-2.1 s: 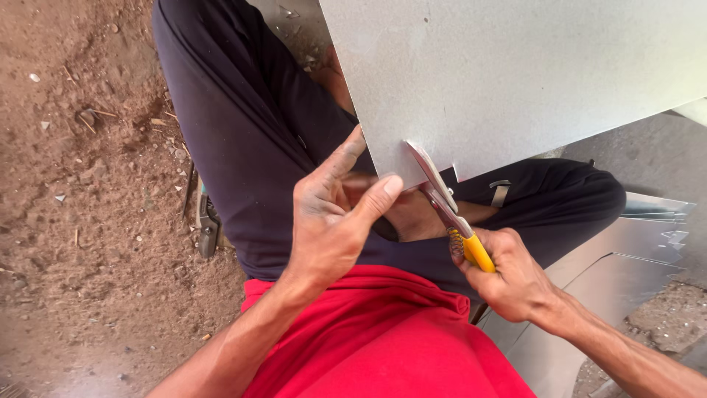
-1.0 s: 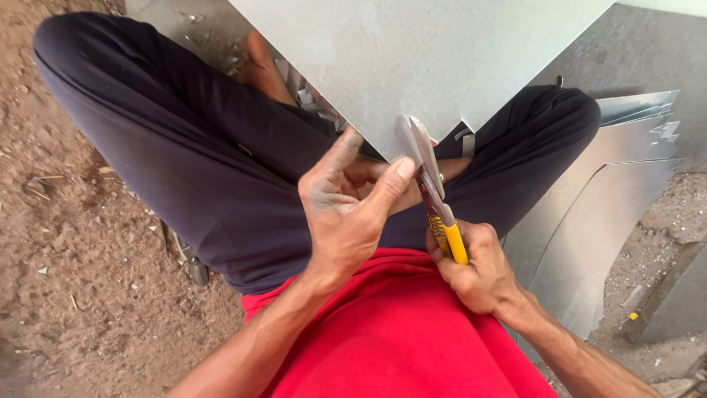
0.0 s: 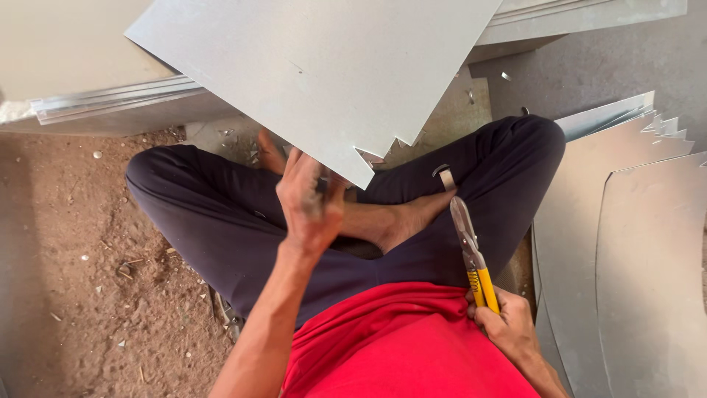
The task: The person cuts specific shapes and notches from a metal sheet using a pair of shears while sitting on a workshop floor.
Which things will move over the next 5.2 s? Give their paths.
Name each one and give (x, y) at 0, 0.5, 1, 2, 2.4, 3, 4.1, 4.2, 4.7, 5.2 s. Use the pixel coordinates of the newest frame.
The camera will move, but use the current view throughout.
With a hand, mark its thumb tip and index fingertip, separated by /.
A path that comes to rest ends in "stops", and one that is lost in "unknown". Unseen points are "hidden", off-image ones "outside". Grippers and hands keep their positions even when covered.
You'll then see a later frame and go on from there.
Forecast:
yellow-handled metal shears: (473, 256) (497, 262) (489, 266) (479, 274) (482, 287) (402, 255) (419, 287) (421, 295) (433, 279) (443, 250)
notched metal sheet: (320, 55) (401, 98) (402, 114) (403, 122) (427, 132) (439, 114) (513, 129) (537, 160) (573, 241) (573, 241)
scuffed metal sheet: (66, 44) (66, 44) (66, 44) (66, 44) (66, 44) (66, 44) (66, 44) (66, 44) (66, 44) outside
left hand: (351, 165)/(340, 152) (432, 189)/(434, 183) (472, 208)/(484, 217) (476, 215)/(473, 209) (311, 196)/(309, 186) (347, 212)/(315, 210) (481, 222)/(479, 217) (508, 273)/(499, 262) (562, 316)/(549, 300) (260, 140)/(284, 101)
right hand: (482, 310)/(471, 300) (481, 314)/(466, 300) (476, 323)/(465, 301) (464, 323)/(458, 321) (464, 346)/(452, 321) (422, 309)/(422, 301) (428, 331)/(422, 331) (427, 332)/(422, 338) (435, 328)/(428, 318) (455, 298)/(452, 301)

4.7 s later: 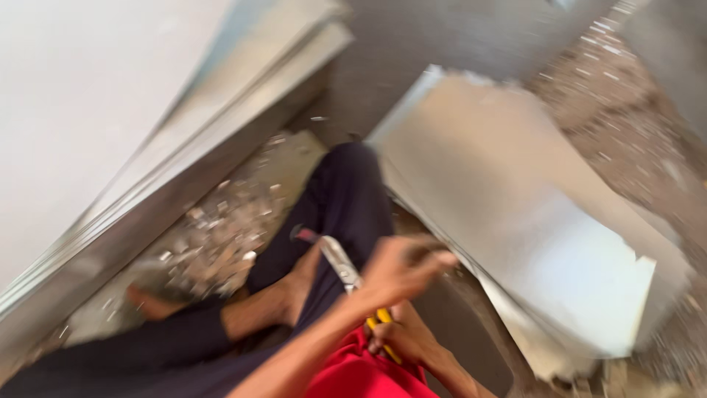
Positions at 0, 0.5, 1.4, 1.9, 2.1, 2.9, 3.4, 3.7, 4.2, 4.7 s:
yellow-handled metal shears: (356, 287) (357, 251) (206, 331) (255, 287) (351, 263) (288, 282) (313, 272) (327, 264) (351, 240) (336, 229)
scuffed metal sheet: (88, 99) outside outside outside outside (16, 277) (43, 268) (78, 250) (103, 215) (121, 202)
left hand: (450, 260)/(443, 246) (84, 300)/(78, 255) outside outside outside (142, 295)/(158, 281) (146, 291)/(158, 277) (110, 218)/(146, 238) (258, 193)/(268, 180) (267, 181)/(273, 171)
right hand: (380, 331)/(372, 324) (391, 287)/(391, 290) (232, 325)/(207, 316) (291, 290)/(287, 287) (385, 279)/(375, 258) (313, 333)/(317, 315) (335, 312)/(346, 307) (355, 300)/(362, 292) (346, 315)/(336, 276) (338, 290)/(336, 284)

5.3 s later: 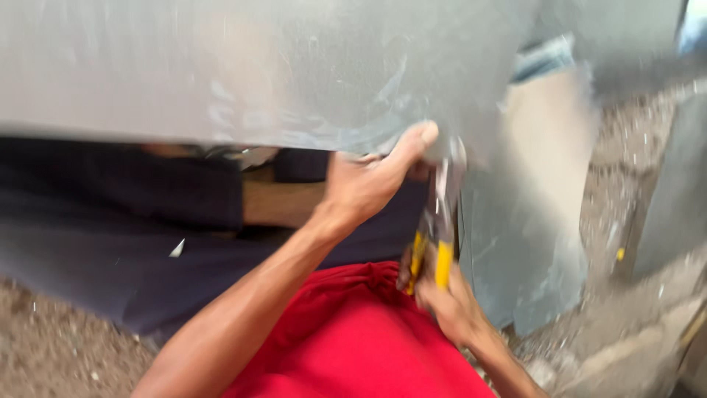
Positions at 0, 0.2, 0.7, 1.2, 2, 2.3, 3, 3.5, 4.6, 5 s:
yellow-handled metal shears: (440, 221) (429, 282) (345, 238) (346, 235) (370, 246) (403, 245) (456, 232) (446, 226) (437, 237) (413, 235)
scuffed metal sheet: (265, 66) (244, 91) (167, 107) (161, 109) (201, 75) (231, 61) (235, 21) (304, 68) (242, 25) (191, 21)
left hand: (427, 129)/(424, 133) (257, 174)/(254, 161) (216, 236)/(195, 166) (224, 231)/(201, 168) (289, 226)/(279, 212) (276, 222)/(297, 208) (300, 150)/(306, 134) (441, 163)/(438, 157) (421, 156)/(472, 160) (457, 178)/(445, 160)
right hand: (423, 286)/(409, 272) (450, 347)/(414, 296) (385, 319)/(345, 247) (377, 301)/(363, 269) (397, 299)/(396, 281) (422, 295)/(416, 283) (431, 278)/(424, 272) (425, 286)/(412, 237) (426, 278)/(423, 269) (410, 276)/(405, 269)

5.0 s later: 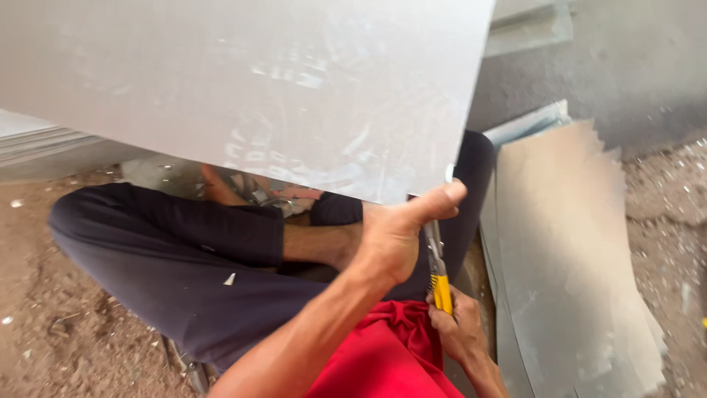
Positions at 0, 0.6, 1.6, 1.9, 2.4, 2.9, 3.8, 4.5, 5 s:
yellow-handled metal shears: (437, 268) (439, 263) (443, 262) (443, 258) (449, 238) (369, 239) (259, 239) (405, 251) (407, 245)
scuffed metal sheet: (265, 83) (233, 54) (260, 51) (255, 52) outside (138, 64) (110, 142) (234, 148) (266, 146)
left hand: (450, 190)/(444, 179) (454, 196)/(441, 181) (470, 218)/(454, 191) (427, 223)/(427, 193) (326, 197)/(307, 147) (106, 237)/(114, 224) (106, 239)/(107, 222) (344, 186)/(357, 187) (368, 191)/(370, 184)
right hand: (435, 308)/(431, 302) (435, 309)/(430, 303) (442, 309)/(433, 301) (446, 304)/(435, 297) (452, 287)/(449, 279) (390, 289)/(380, 275) (284, 286)/(286, 281) (406, 317)/(386, 282) (404, 307)/(386, 262)

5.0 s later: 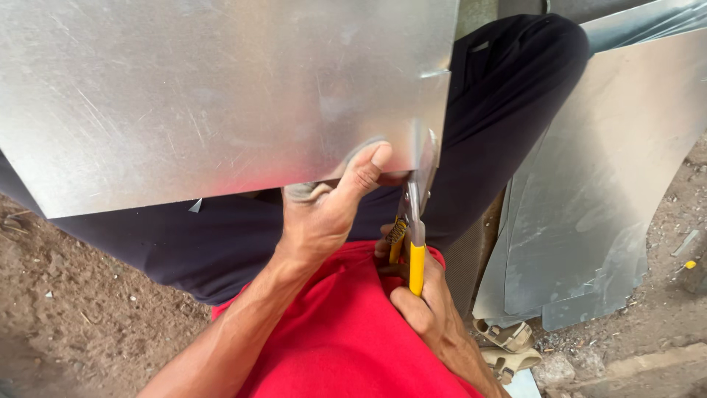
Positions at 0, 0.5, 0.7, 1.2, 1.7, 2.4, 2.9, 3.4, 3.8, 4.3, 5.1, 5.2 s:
yellow-handled metal shears: (413, 219) (418, 220) (421, 209) (420, 198) (420, 201) (441, 226) (441, 233) (444, 229) (443, 228) (366, 218) (285, 175) (299, 172)
scuffed metal sheet: (226, 88) (234, 89) (225, 87) (218, 87) (206, 82) (133, 0) outside (102, 0) outside outside (39, 8) outside
left hand: (379, 161)/(381, 147) (381, 176)/(382, 159) (384, 182)/(384, 163) (383, 179)/(386, 171) (384, 185)/(387, 176) (247, 192)/(235, 165) (201, 209)/(242, 194) (258, 238)/(271, 228) (259, 226)/(265, 192) (82, 197)/(32, 121) (75, 193)/(49, 125) (99, 191)/(66, 120)
right hand: (400, 294)/(385, 233) (403, 279)/(396, 267) (407, 280)/(396, 258) (404, 259)/(394, 247) (389, 241)/(387, 236) (444, 274)/(448, 259) (441, 279)/(443, 268) (440, 277)/(447, 275) (439, 274)/(441, 270) (388, 279)/(379, 248) (320, 237)/(311, 224) (327, 230)/(327, 221)

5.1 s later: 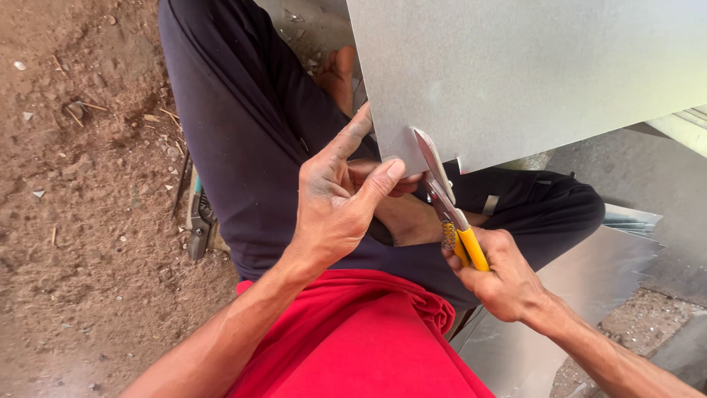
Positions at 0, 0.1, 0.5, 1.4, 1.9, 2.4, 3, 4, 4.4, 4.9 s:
yellow-handled metal shears: (451, 210) (461, 213) (471, 260) (485, 246) (466, 299) (466, 285) (516, 298) (507, 304) (505, 298) (485, 316)
scuffed metal sheet: (519, 66) (541, 71) (535, 97) (545, 110) (685, 91) (637, 45) (576, 125) (527, 133) (520, 143) (580, 176)
left hand: (398, 164)/(374, 102) (410, 170)/(390, 106) (472, 191)/(464, 138) (500, 209)/(495, 169) (628, 213)/(625, 141) (547, 185)/(565, 179) (568, 237)/(566, 248) (547, 250)/(545, 241) (549, 249)/(546, 241) (435, 191)/(431, 177)
right hand: (464, 270)/(454, 256) (468, 266)/(464, 259) (466, 336)/(442, 277) (477, 294)/(472, 290) (454, 346)/(454, 331) (458, 334)/(454, 322) (486, 350)/(473, 307) (478, 352)/(470, 328) (481, 344)/(473, 331) (468, 371)/(459, 336)

